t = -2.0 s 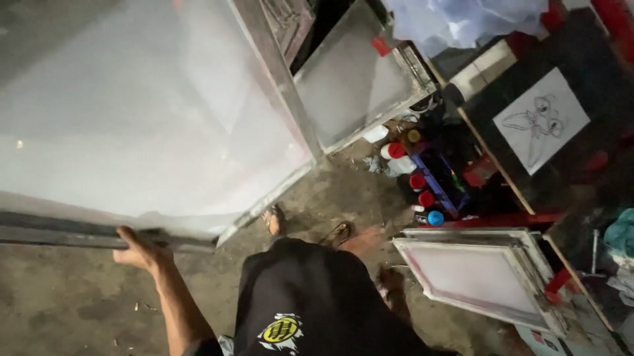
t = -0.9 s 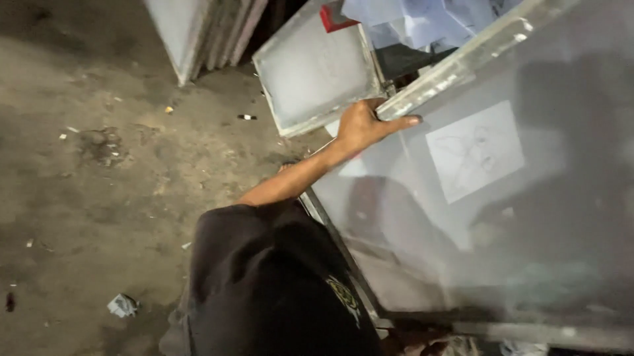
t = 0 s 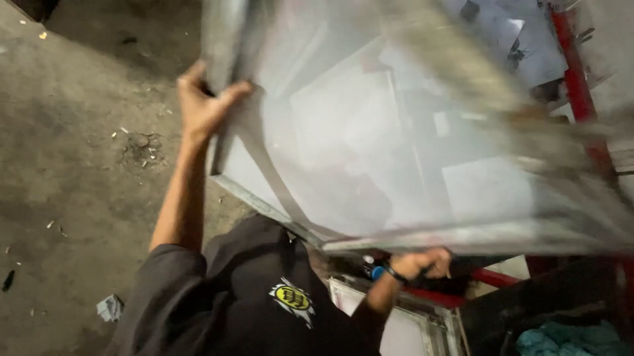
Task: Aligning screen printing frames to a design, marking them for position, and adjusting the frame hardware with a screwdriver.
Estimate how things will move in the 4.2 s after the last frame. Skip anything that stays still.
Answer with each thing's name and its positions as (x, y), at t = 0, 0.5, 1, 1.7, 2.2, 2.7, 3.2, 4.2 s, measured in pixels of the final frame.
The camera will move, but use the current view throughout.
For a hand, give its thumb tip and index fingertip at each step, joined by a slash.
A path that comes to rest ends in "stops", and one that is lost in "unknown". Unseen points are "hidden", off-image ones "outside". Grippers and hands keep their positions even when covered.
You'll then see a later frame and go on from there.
metal-framed mesh printing screen: (371, 148) (267, 151) (222, 168) (310, 136) (319, 135) (337, 136) (349, 119) (349, 119)
metal-framed mesh printing screen: (237, 39) (237, 39) (237, 39) (237, 39) (237, 39) (237, 39) (237, 39) (239, 22)
black marker pen: hidden hidden hidden (333, 126) (346, 125) (365, 123) (331, 94) (267, 38)
left hand: (249, 85)/(234, 77) (173, 123)/(155, 114) (223, 169)/(220, 159) (239, 182)/(233, 166) (226, 250)/(225, 264) (196, 194)/(196, 200) (190, 154)/(190, 163) (171, 119)/(174, 130)
right hand: (445, 256)/(428, 260) (349, 161)/(343, 161) (273, 131)/(285, 144) (322, 124)/(330, 124) (345, 119)/(345, 114) (362, 115)/(367, 116) (298, 105)/(302, 122) (259, 35)/(269, 36)

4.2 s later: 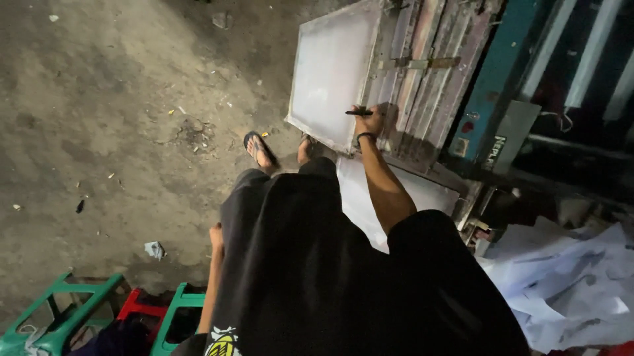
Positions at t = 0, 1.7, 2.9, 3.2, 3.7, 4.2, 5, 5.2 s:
metal-framed mesh printing screen: (335, 74) (334, 252) outside outside outside outside outside (354, 326)
black marker pen: (359, 113) outside hidden hidden outside hidden hidden hidden
left hand: (228, 215)/(228, 219) (201, 229)/(224, 217) outside/(505, 344) outside (489, 355)/(490, 346) outside outside/(337, 349) (224, 344)/(196, 333)
right hand: (351, 106)/(362, 111) outside outside outside outside outside outside outside

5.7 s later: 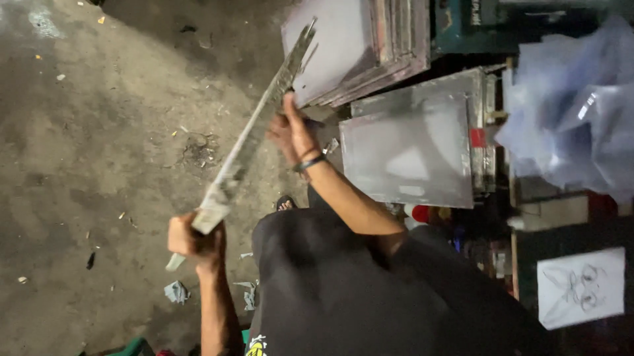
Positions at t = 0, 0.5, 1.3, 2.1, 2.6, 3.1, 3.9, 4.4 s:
metal-framed mesh printing screen: (253, 133) (236, 1) outside outside outside outside (416, 115) hidden
mesh printing screen with a small hole: (337, 44) (337, 44) (337, 44) (312, 76) (311, 181) (318, 280) outside outside
left hand: (199, 206)/(197, 217) (236, 142)/(224, 113) (270, 90)/(262, 87) (266, 89)/(255, 92) (311, 56)/(301, 64) (343, 62)/(330, 52) (320, 317)/(341, 334) outside
right hand: (291, 99)/(280, 98) (227, 81)/(234, 83) (323, 24)/(320, 33) (342, 102)/(338, 107) (311, 226)/(300, 221) unknown

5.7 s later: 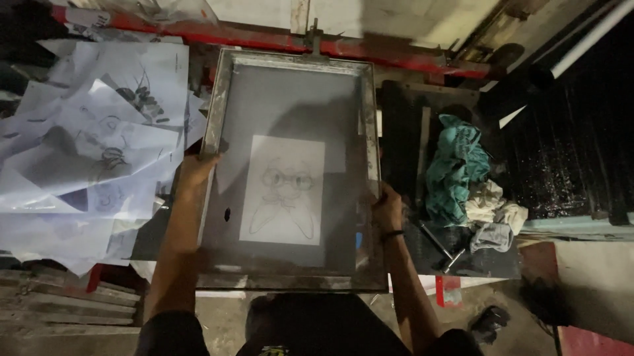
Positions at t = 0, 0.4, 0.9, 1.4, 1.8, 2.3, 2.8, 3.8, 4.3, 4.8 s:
mesh printing screen with a small hole: (292, 168) (286, 156) (284, 168) (287, 169) (288, 173) (285, 180) (286, 184) (287, 180) (284, 163) (285, 174)
left hand: (225, 158)/(207, 156) (221, 142)/(207, 144) (219, 143)/(213, 143) (222, 144)/(215, 145) (225, 150)/(215, 150) (217, 203)/(198, 201) (215, 202)/(202, 200) stops
right hand: (366, 193)/(373, 185) (360, 177)/(369, 170) (357, 184)/(359, 178) (362, 183)/(364, 181) (361, 182)/(365, 184) (357, 204)/(362, 201) (354, 206)/(366, 208) (356, 206)/(366, 207) (355, 203)/(368, 200) (358, 203)/(368, 213)

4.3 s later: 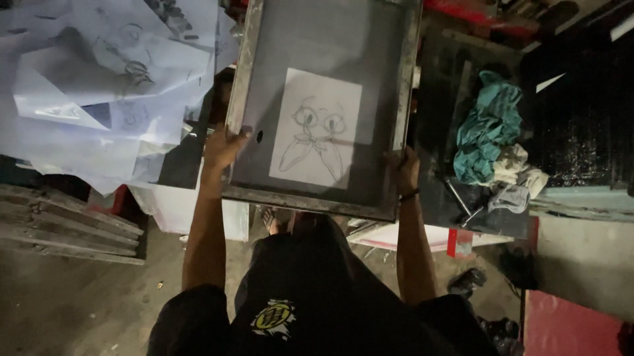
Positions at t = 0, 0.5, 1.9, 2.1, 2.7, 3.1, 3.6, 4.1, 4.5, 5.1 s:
mesh printing screen with a small hole: (322, 99) (322, 110) (323, 146) (319, 148) (321, 126) (325, 108) stops
left hand: (249, 132)/(233, 132) (249, 135)/(234, 131) (243, 141)/(228, 124) (242, 143)/(231, 140) (243, 140)/(229, 139) stops
right hand: (387, 150)/(400, 148) (391, 149)/(401, 160) (394, 156)/(405, 147) (398, 155)/(402, 156) (410, 163)/(400, 150) (397, 147)/(398, 155) (388, 155)/(399, 163) (385, 159)/(397, 164) (384, 159)/(397, 162) (387, 161)/(405, 145)

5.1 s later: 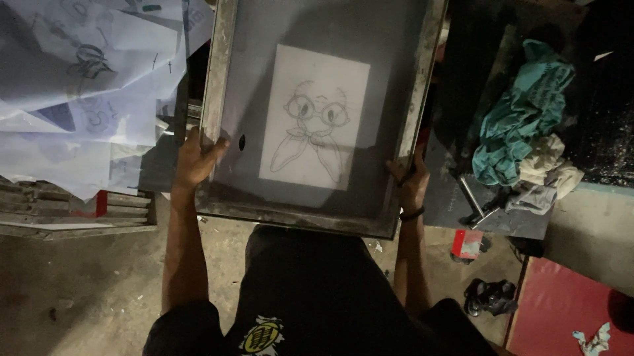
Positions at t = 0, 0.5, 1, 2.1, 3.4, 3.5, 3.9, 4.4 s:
mesh printing screen with a small hole: (317, 99) (315, 125) (314, 120) (317, 115) (314, 124) (310, 128) (312, 135) (309, 139)
left hand: (227, 139)/(210, 133) (225, 143)/(211, 138) (227, 143)/(213, 128) (227, 141)/(203, 120) (224, 142)/(209, 128) (223, 142)/(208, 131) (223, 143)/(213, 131) (222, 142)/(211, 141)
right hand: (391, 161)/(413, 142) (388, 161)/(399, 159) (389, 164)/(403, 163) (390, 161)/(402, 158) (389, 161)/(405, 165) stops

